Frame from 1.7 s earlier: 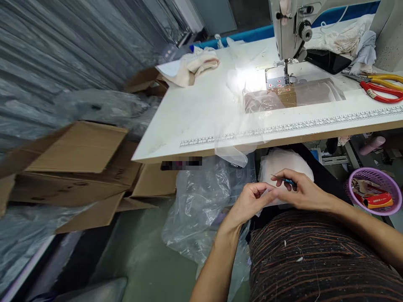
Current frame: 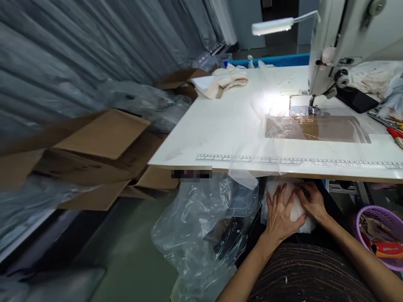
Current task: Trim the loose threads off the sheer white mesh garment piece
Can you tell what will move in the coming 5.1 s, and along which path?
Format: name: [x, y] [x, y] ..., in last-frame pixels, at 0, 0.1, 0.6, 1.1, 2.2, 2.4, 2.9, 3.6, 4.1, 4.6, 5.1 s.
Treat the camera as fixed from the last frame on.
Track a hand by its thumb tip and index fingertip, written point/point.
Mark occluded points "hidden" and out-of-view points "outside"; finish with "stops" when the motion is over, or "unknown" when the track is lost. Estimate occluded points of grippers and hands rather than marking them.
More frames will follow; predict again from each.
blue thread snips: [306, 192] [305, 192] [305, 194] [290, 213] [288, 227] [275, 225] [271, 226] [306, 256] [321, 202] [334, 198] [304, 226]
sheer white mesh piece: [243, 172] [243, 172] [243, 172] [251, 189] [270, 255] [268, 258] [266, 260] [283, 282] [300, 216] [293, 223] [293, 223]
sheer white mesh piece: hidden hidden hidden hidden [262, 182] [262, 182] [262, 182] [262, 182] [262, 182] [262, 182] [252, 202]
left hand: [302, 214]/[296, 191] [301, 215]/[295, 190] [280, 198]/[269, 190] [255, 199]/[255, 213] [271, 233]/[272, 229] [270, 233]/[273, 228] [272, 233]/[272, 236] [281, 285]/[268, 281] [292, 195]/[280, 184] [252, 192]/[244, 188] [247, 205]/[248, 208]
right hand: [298, 188]/[294, 185] [296, 188]/[292, 186] [298, 189]/[294, 186] [279, 213]/[272, 200] [278, 229]/[283, 240] [270, 220]/[277, 236] [269, 224]/[276, 237] [292, 269]/[297, 270] [311, 198]/[312, 205] [322, 194]/[319, 194] [293, 224]/[284, 223]

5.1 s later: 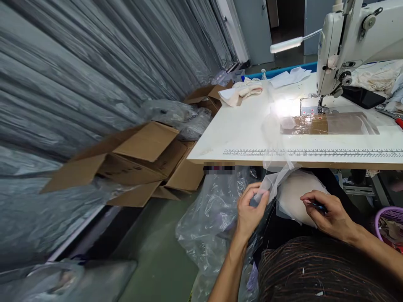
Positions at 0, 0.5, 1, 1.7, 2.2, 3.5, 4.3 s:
blue thread snips: [317, 206] [300, 220] [297, 217] [280, 213] [283, 215] [323, 250] hidden
sheer white mesh piece: [272, 181] [283, 240] [283, 230] [282, 236] [284, 236] [269, 223] [252, 227]
left hand: [265, 191]/[266, 195] [281, 230]/[282, 218] [286, 218]/[277, 223] [281, 222]/[282, 222] [284, 219]/[283, 225] [261, 201]/[257, 203] [242, 201]/[241, 203]
right hand: [307, 205]/[299, 205] [284, 226]/[281, 233] [288, 220]/[284, 225] [279, 210]/[284, 224] [280, 213]/[287, 224] [297, 259]/[307, 251] [275, 284]/[268, 256]

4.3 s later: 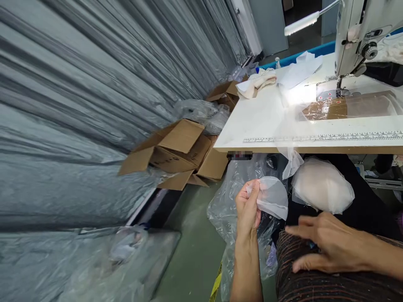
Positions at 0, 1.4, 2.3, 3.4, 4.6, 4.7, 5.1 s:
blue thread snips: hidden [323, 191] [329, 199] [325, 188] [351, 193] [347, 201] [337, 181]
sheer white mesh piece: [271, 197] [305, 204] [308, 210] [309, 212] [325, 180] [324, 186] [316, 180]
left hand: [261, 180]/[259, 184] [301, 182]/[300, 193] [314, 196]/[306, 202] [322, 206]/[311, 208] [315, 178]/[310, 170] [312, 187]/[309, 179] [306, 164]/[304, 159]
right hand: [292, 247]/[285, 227] [306, 196]/[303, 197] [314, 193]/[320, 208] [321, 186]/[320, 200] [335, 193]/[337, 198] [331, 204]/[339, 212] [325, 179]/[323, 182]

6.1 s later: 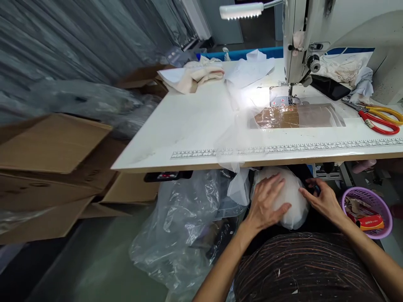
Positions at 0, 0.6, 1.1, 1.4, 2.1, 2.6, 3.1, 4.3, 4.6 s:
blue thread snips: [313, 190] [302, 181] [281, 192] [270, 204] [260, 208] [257, 211] [267, 212] [323, 258] [323, 270]
sheer white mesh piece: [239, 185] [239, 185] [237, 184] [244, 221] [245, 250] [243, 251] [252, 256] [291, 274] [292, 280]
left hand: [287, 203]/[284, 179] [253, 201]/[246, 194] [254, 193]/[255, 198] [254, 219]/[253, 212] [251, 217]/[256, 212] [250, 217]/[253, 218] [255, 217]/[255, 219] [281, 232]/[278, 224] [295, 205]/[287, 208]
right hand: [301, 187]/[306, 186] [293, 177]/[288, 183] [264, 194]/[262, 189] [256, 208]/[254, 214] [257, 201]/[264, 222] [251, 208]/[257, 221] [251, 219]/[258, 221] [311, 277]/[304, 283] [311, 293]/[296, 297]

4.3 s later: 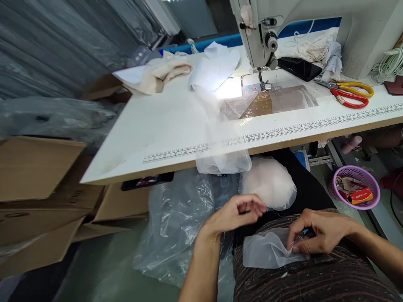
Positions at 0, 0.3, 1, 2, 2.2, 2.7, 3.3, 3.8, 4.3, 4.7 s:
blue thread snips: [304, 232] [304, 242] [304, 243] [298, 174] [290, 171] [261, 167] [278, 182] [242, 180] [264, 199] [269, 217]
sheer white mesh piece: [271, 250] [272, 255] [277, 257] [267, 186] [264, 187] [262, 181] stops
sheer white mesh piece: [224, 159] [224, 159] [224, 159] [224, 159] [224, 159] [222, 161] [250, 193] [243, 195] [249, 217] [243, 219]
chain of white fabric pieces: [213, 80] [213, 80] [213, 80] [213, 80] [213, 80] [209, 76] [205, 93] stops
left hand: [263, 216]/[264, 210] [280, 190]/[274, 194] [277, 191]/[269, 198] [273, 189]/[268, 176] [283, 196]/[275, 177] [225, 196]/[225, 188] [214, 192]/[227, 188] [255, 203]/[260, 201] [246, 214]/[248, 205] [242, 207]/[246, 200]
right hand: [292, 250]/[288, 256] [293, 264]/[281, 269] [293, 264]/[284, 271] [289, 172]/[285, 167] [278, 169]/[273, 168] [240, 173]/[243, 174] [265, 190]/[270, 195] [223, 184]/[223, 176] [247, 214]/[253, 215] [259, 219]/[247, 223]

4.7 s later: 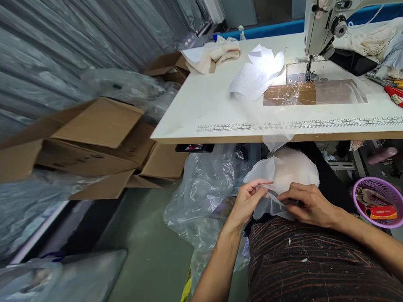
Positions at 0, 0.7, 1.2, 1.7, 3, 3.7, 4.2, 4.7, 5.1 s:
blue thread snips: [296, 202] [288, 185] [272, 190] [273, 187] [298, 186] [285, 188] [286, 186] [296, 183] [303, 186]
sheer white mesh piece: [271, 198] [279, 199] [271, 210] [272, 212] [280, 195] [279, 196] [277, 197] [276, 200] [283, 200]
left hand: [272, 187]/[273, 183] [277, 189]/[278, 188] [272, 195]/[272, 198] [271, 193]/[271, 195] [285, 190]/[283, 192] [284, 192]/[282, 196] [286, 192]/[282, 197] [286, 188]/[282, 191] [294, 200]/[288, 187]
right hand: [286, 201]/[275, 202] [278, 184]/[280, 193] [270, 189]/[278, 201] [272, 184]/[274, 197] [280, 194]/[290, 200] [284, 183]/[287, 198] [285, 182]/[289, 195] [279, 200]/[278, 187] [287, 205]/[284, 193]

